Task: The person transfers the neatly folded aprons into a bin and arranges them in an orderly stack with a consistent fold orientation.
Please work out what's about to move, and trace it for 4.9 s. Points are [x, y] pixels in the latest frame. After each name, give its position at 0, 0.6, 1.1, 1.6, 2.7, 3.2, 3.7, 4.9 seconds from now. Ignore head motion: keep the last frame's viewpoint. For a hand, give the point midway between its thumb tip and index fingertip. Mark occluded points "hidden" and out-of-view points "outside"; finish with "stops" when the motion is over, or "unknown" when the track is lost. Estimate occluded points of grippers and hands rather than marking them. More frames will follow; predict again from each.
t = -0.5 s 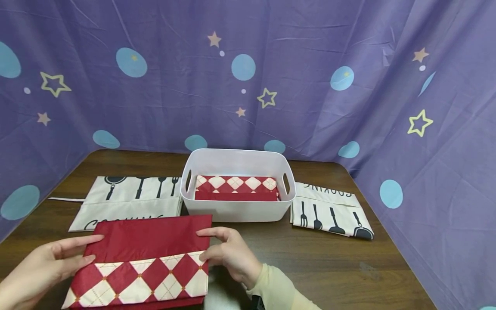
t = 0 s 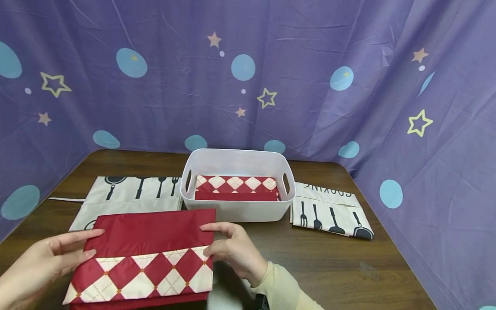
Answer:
red apron with argyle band: [147, 254] [156, 248] [168, 241] [176, 234] [197, 220] [204, 214] [213, 208] [226, 193]
left hand: [98, 241] [105, 234] [115, 226] [123, 220] [145, 203] [153, 199] [164, 196] [179, 181]
right hand: [196, 239] [205, 229] [215, 221] [223, 214] [243, 202] [250, 196] [258, 191] [268, 180]

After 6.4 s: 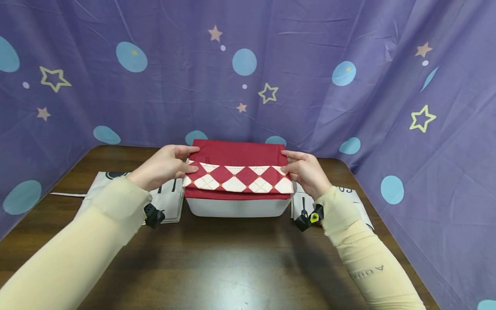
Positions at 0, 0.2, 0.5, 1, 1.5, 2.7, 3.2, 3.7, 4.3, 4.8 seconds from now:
red apron with argyle band: [238, 169] [239, 166] [239, 164] [239, 165] [239, 168] [238, 182] stops
left hand: [194, 158] [195, 155] [196, 154] [196, 154] [198, 155] [196, 151] [204, 154] [214, 160] [233, 171] [248, 185]
right hand: [275, 159] [275, 157] [275, 157] [274, 157] [275, 158] [280, 158] [284, 157] [291, 160] [302, 167] [312, 178]

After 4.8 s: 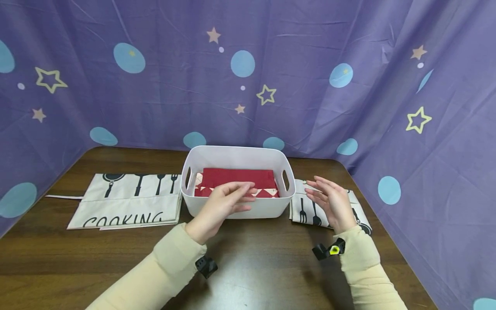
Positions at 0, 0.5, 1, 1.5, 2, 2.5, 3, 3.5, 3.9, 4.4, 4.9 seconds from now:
white apron with cooking utensil print: [319, 208] [319, 208] [319, 208] [319, 208] [319, 208] [325, 203] [324, 212] [325, 222] [325, 229] [324, 236] [322, 237]
left hand: [247, 186] [255, 199] [260, 203] [265, 206] [270, 215] [270, 218] [273, 222] [277, 226] [281, 227] [287, 229] [287, 232]
right hand: [310, 178] [321, 189] [332, 192] [334, 195] [327, 198] [324, 205] [324, 213] [324, 221] [325, 228] [325, 232] [325, 234]

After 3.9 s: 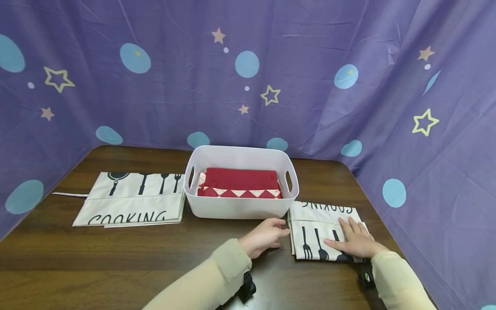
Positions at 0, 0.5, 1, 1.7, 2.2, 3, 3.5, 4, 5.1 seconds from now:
white apron with cooking utensil print: [327, 231] [327, 237] [327, 239] [329, 239] [330, 239] [332, 244] [331, 248] [332, 247] [338, 243]
left hand: [283, 228] [289, 230] [289, 234] [290, 232] [291, 234] [293, 239] [294, 247] [296, 247] [301, 240]
right hand: [328, 230] [328, 234] [328, 236] [340, 231] [356, 233] [359, 241] [359, 242] [359, 240] [366, 234]

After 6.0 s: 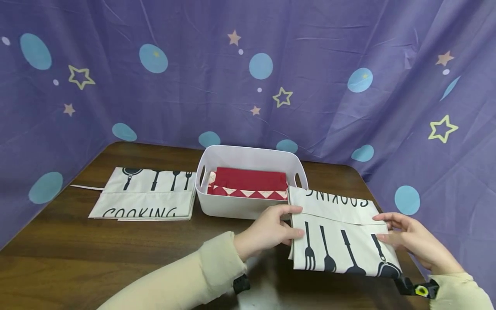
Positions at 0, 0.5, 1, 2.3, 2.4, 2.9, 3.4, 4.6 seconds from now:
white apron with cooking utensil print: [339, 230] [325, 221] [314, 213] [284, 195] [283, 193] [275, 181] [268, 173] [258, 166]
left hand: [299, 222] [283, 207] [267, 199] [238, 185] [237, 183] [230, 172] [224, 163] [217, 153]
right hand: [367, 227] [357, 219] [345, 212] [318, 191] [317, 189] [310, 176] [300, 169] [288, 160]

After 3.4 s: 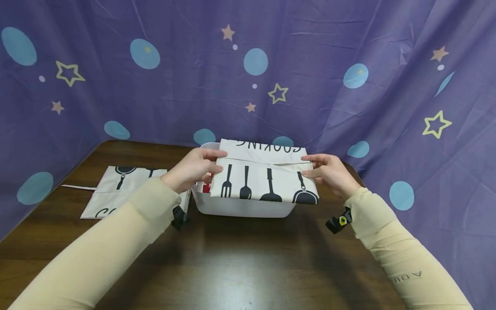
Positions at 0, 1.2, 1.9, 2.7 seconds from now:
white apron with cooking utensil print: [263, 171] [254, 163] [252, 168] [250, 181]
left hand: [219, 161] [212, 152] [211, 157] [208, 159]
right hand: [296, 166] [284, 158] [282, 161] [284, 164]

